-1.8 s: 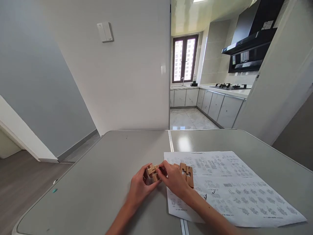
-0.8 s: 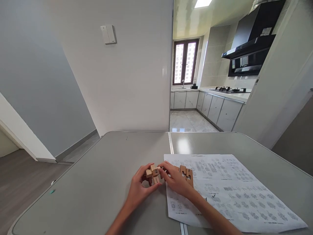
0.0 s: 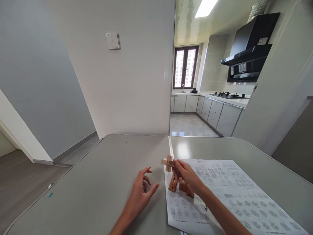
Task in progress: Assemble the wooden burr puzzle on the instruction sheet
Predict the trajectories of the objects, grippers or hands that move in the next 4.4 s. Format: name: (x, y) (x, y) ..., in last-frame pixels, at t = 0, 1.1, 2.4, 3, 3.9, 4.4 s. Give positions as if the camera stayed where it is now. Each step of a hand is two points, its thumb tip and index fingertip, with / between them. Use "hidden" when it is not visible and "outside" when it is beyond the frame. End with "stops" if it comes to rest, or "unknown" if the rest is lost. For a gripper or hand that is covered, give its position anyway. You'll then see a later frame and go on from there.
small chunky wooden burr puzzle: (169, 163) (221, 160) stops
flat wooden puzzle piece with central slot: (173, 183) (176, 176) (170, 165) stops
flat notched wooden puzzle piece: (190, 191) (190, 191) (191, 183) (190, 183) (183, 170) (184, 169)
left hand: (157, 183)/(152, 168) (176, 175)/(171, 176) (170, 164)/(172, 170) (170, 166)/(172, 172) (173, 170)/(175, 166) (176, 174)/(173, 162)
right hand: (174, 159)/(174, 170) (221, 162)/(221, 165) (190, 198)/(187, 175) (190, 197)/(185, 172) (190, 168)/(191, 173) (189, 168)/(189, 173)

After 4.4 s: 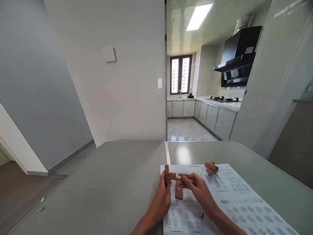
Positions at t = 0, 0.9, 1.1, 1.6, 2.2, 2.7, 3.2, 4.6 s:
flat wooden puzzle piece with central slot: (167, 174) (169, 175) (173, 176) (172, 177) (172, 176) (170, 176) (167, 175) (174, 177)
flat notched wooden puzzle piece: (178, 177) (178, 181) (179, 181) (179, 182) (178, 182) (177, 182) (173, 182) (180, 189)
flat notched wooden puzzle piece: (179, 189) (179, 189) (179, 189) (179, 189) (179, 189) (179, 189) (181, 191) (183, 178)
left hand: (171, 182)/(169, 170) (171, 182)/(171, 168) (173, 184)/(175, 170) (171, 183)/(174, 170) (171, 184)/(173, 169) (169, 184)/(172, 170) (166, 182)/(168, 171) (170, 188)/(176, 173)
right hand: (184, 176)/(185, 181) (180, 183)/(175, 184) (179, 183)/(173, 184) (178, 184)/(175, 189) (178, 185)/(175, 188) (178, 185)/(174, 184) (178, 200)/(177, 178) (186, 174)/(182, 173)

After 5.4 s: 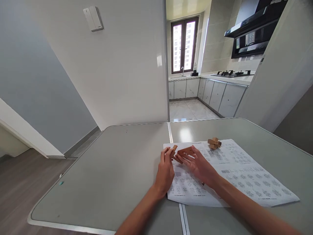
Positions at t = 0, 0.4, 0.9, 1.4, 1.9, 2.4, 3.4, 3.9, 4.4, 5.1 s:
flat wooden puzzle piece with central slot: (174, 151) (175, 153) (175, 152) (174, 153) (172, 152) (173, 153) (172, 159) (171, 160) (168, 166) (167, 167)
flat notched wooden puzzle piece: (179, 159) (178, 161) (178, 159) (179, 158) (179, 159) (180, 160) (173, 168) (171, 167) (168, 171) (166, 173)
flat notched wooden puzzle piece: (186, 151) (186, 153) (185, 152) (185, 155) (186, 153) (187, 150) (180, 154) (178, 155) (172, 160) (170, 163)
left hand: (170, 160)/(175, 146) (172, 163)/(177, 148) (173, 161)/(177, 149) (174, 157)/(174, 150) (174, 156)/(174, 150) (175, 157)/(175, 151) (172, 161)/(172, 158) (170, 156)/(172, 153) (169, 154)/(167, 152) (166, 155)/(166, 157)
right hand: (191, 146)/(183, 150) (189, 148)/(184, 150) (191, 146)/(183, 149) (188, 151)/(185, 146) (188, 152)/(185, 145) (188, 152)/(186, 142) (184, 156)/(177, 155) (183, 157)/(176, 156) (178, 162)/(172, 160) (177, 165)/(170, 162)

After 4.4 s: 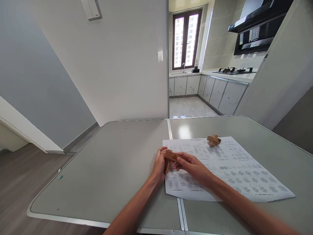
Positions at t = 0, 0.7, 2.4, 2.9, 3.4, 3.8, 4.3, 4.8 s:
flat wooden puzzle piece with central slot: (167, 162) (166, 163) (168, 157) (167, 154) (196, 137) (202, 137) stops
flat notched wooden puzzle piece: (167, 167) (165, 169) (172, 160) (172, 157) (199, 138) (204, 140) stops
flat notched wooden puzzle piece: (171, 156) (169, 159) (176, 162) (176, 163) (197, 141) (203, 141) (206, 142) (206, 142)
right hand: (177, 158)/(171, 156) (176, 161)/(169, 158) (176, 163)/(175, 170) (177, 159)/(177, 168) (197, 142)/(198, 142) (201, 139)/(203, 139) (181, 157)/(181, 160) (181, 158)/(180, 161)

